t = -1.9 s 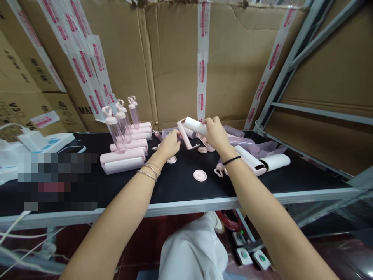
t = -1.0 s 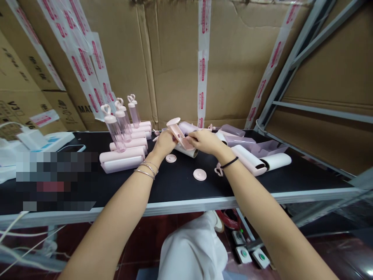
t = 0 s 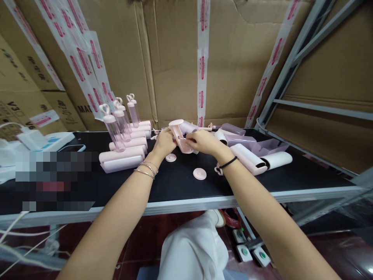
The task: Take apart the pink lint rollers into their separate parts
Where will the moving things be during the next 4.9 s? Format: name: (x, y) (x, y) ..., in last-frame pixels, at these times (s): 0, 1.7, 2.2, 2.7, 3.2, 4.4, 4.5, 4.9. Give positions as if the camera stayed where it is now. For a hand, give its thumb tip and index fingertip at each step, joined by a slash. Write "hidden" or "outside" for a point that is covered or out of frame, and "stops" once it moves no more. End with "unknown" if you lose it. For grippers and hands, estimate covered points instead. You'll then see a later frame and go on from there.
pink roller frame: (181, 137) hidden (186, 148) (185, 145) (180, 142) stops

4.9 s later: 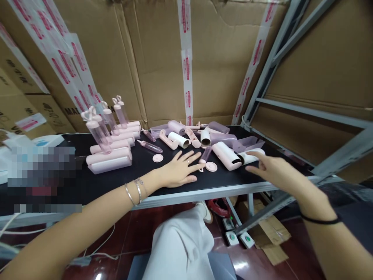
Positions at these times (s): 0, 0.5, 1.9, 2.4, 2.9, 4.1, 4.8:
pink roller frame: hidden hidden hidden hidden hidden (166, 137) (180, 126)
clear purple roller handle: hidden hidden hidden hidden hidden (178, 152) (189, 128)
pink lint roller with white roll: (227, 155) (216, 145) (211, 145) stops
white lint roll: (252, 156) (231, 147) (236, 161) stops
translucent purple roller cover: (248, 145) (252, 146) (235, 145) stops
translucent purple roller cover: hidden hidden hidden hidden hidden (146, 123) (141, 135)
left hand: (196, 179)/(205, 166) (201, 159)/(204, 143) (196, 165)/(205, 163) unknown
right hand: (247, 164)/(246, 155) (228, 154)/(228, 142) (249, 126)/(245, 123) (223, 131)/(223, 123) unknown

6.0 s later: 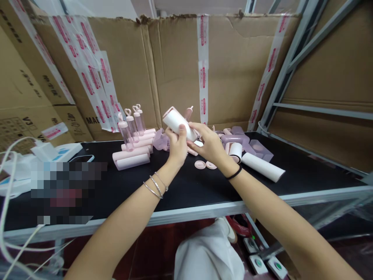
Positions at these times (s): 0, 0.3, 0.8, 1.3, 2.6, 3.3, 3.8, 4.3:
pink roller frame: (171, 114) (201, 119) (211, 114) (186, 142) (180, 160) (184, 165) (184, 166) (186, 163)
white lint roll: (180, 124) (209, 113) (220, 110) (189, 133) (187, 154) (191, 158) (191, 159) (195, 156)
clear purple roller handle: (189, 114) (192, 132) (195, 125) (174, 161) (168, 161) (170, 163) (168, 165) (171, 165)
right hand: (188, 142)/(186, 126) (208, 122)/(214, 117) (228, 110)/(223, 122) (192, 141)/(197, 141) (198, 137)/(195, 145) (177, 153)/(180, 145) (182, 160)/(180, 149) (190, 160)/(189, 154)

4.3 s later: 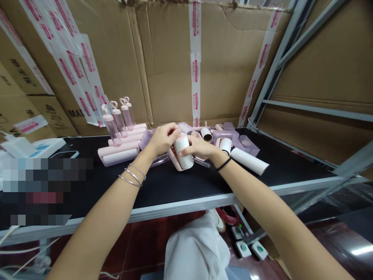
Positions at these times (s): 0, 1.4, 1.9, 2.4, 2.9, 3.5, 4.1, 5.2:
white lint roll: (184, 152) (174, 132) (176, 134) (176, 134) (178, 135) (177, 136) (174, 146) (168, 139)
clear purple roller handle: (159, 160) (143, 158) (144, 159) (143, 159) (143, 159) (143, 158) (143, 158) hidden
left hand: (182, 131)/(175, 137) (177, 139)/(171, 120) (181, 142)/(175, 124) (179, 142)/(174, 124) (179, 143)/(176, 127) (183, 136)/(177, 125) (183, 134)/(180, 129) unknown
right hand: (179, 156)/(178, 149) (188, 148)/(187, 150) (188, 132)/(185, 135) (189, 134)/(184, 136) (189, 133)/(185, 135) (189, 133)/(184, 134) (188, 133)/(181, 133) (189, 132)/(183, 130)

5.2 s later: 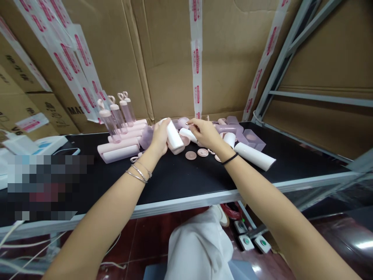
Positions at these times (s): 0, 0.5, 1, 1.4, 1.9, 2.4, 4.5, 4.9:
pink roller frame: hidden (171, 146) (173, 146) (174, 147) (174, 147) (174, 143) (181, 141) (177, 131)
white lint roll: (169, 134) (166, 131) (163, 128) (160, 127) (184, 122) (189, 131) hidden hidden
clear purple roller handle: hidden hidden hidden hidden (142, 156) (143, 155) (156, 139) hidden
round pink end cap: hidden hidden hidden (176, 147) (179, 167) stops
thin metal tool: (189, 124) (181, 133) (181, 133) hidden hidden hidden hidden hidden
right hand: (190, 126)/(184, 125) (184, 134)/(177, 134) (183, 135)/(178, 137) (181, 134)/(180, 127) (189, 133)/(190, 124) (196, 135)/(198, 129) (187, 142)/(186, 145) (190, 134)/(184, 135)

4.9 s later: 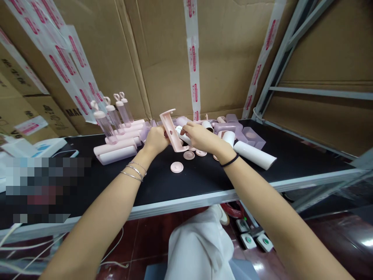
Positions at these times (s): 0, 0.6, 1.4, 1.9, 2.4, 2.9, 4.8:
pink roller frame: (173, 131) (168, 129) (167, 130) (166, 130) (160, 130) stops
right hand: (187, 133)/(181, 135) (183, 130)/(179, 132) (185, 132)/(183, 134) (186, 132)/(182, 132) (185, 135)/(184, 134) (185, 134)/(189, 140) (183, 135)/(186, 140)

